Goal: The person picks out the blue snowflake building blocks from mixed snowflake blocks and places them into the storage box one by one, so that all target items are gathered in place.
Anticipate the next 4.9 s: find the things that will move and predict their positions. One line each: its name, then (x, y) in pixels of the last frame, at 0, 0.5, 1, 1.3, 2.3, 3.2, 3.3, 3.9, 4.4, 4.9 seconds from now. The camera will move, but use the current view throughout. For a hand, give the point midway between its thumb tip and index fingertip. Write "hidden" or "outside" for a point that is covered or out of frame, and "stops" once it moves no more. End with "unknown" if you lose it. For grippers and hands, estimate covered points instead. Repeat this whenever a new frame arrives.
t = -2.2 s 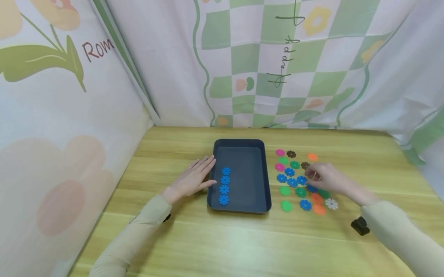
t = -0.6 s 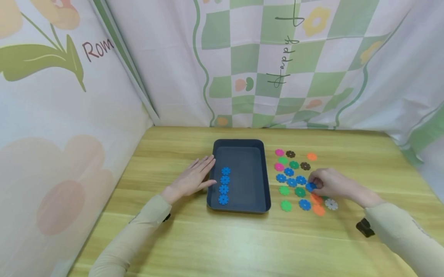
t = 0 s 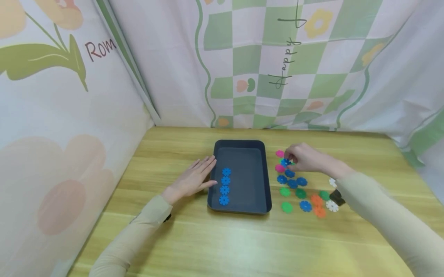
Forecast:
blue snowflake block: (285, 162) (254, 155) (234, 159) (229, 161) (226, 163) stops
right hand: (296, 164) (264, 155) (244, 159) (239, 160) (237, 161) (277, 161) (284, 165) (309, 181) (310, 183) (312, 183)

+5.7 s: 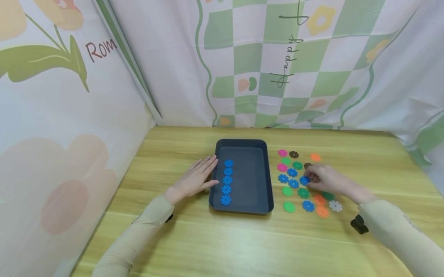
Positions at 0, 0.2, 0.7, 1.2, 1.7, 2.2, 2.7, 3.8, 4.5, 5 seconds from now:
blue snowflake block: (305, 180) (305, 181) (305, 181) (305, 181) (305, 181) (305, 181) (295, 176) (243, 196) (241, 199) (241, 200)
right hand: (314, 183) (315, 182) (315, 183) (315, 182) (315, 183) (314, 183) (304, 177) (255, 197) (251, 200) (270, 187)

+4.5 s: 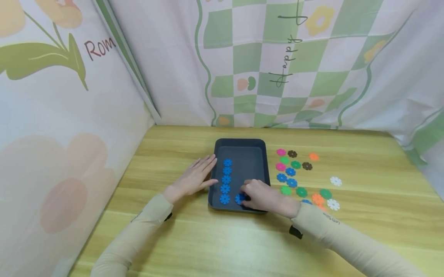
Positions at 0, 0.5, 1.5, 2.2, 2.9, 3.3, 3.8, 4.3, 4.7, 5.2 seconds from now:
blue snowflake block: (307, 202) (307, 203) (307, 204) (306, 205) (295, 192) (271, 179) (249, 184) (243, 188) stops
right hand: (250, 199) (269, 186) (316, 207) (316, 206) (304, 194) (281, 181) (258, 185) (253, 190) (252, 190) (253, 186)

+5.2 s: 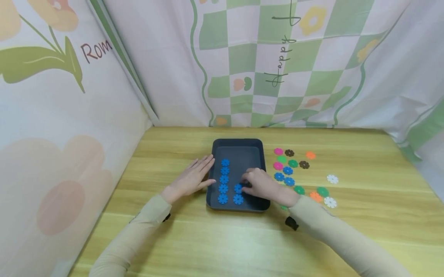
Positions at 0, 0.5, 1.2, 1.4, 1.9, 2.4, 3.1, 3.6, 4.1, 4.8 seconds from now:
blue snowflake block: (289, 182) (289, 182) (289, 180) (288, 181) (289, 180) (289, 180) (284, 171) (259, 162) (243, 172) (239, 178)
right hand: (251, 185) (281, 168) (298, 182) (298, 182) (298, 181) (299, 181) (294, 172) (269, 162) (254, 172) (250, 179)

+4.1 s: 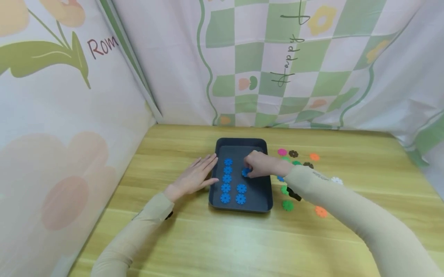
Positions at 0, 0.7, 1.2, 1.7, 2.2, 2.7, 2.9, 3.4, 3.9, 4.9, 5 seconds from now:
blue snowflake block: (291, 171) (291, 171) (291, 171) (291, 171) (291, 171) (291, 171) (292, 171) (292, 172) (292, 172) (247, 163) (246, 166)
right hand: (257, 173) (253, 179) (254, 172) (281, 162) (299, 173) (301, 173) (301, 174) (302, 174) (301, 175) (258, 164) (256, 166)

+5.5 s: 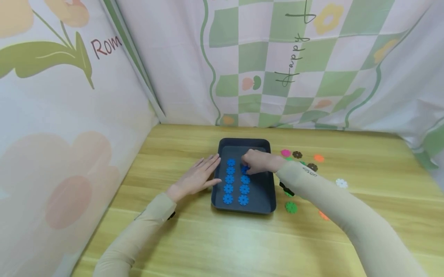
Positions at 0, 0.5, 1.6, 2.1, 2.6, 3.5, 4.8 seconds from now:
blue snowflake block: (285, 178) (285, 178) (285, 178) (285, 177) (284, 177) (276, 155) (244, 162)
right hand: (256, 171) (260, 163) (296, 179) (296, 179) (294, 178) (286, 157) (255, 162)

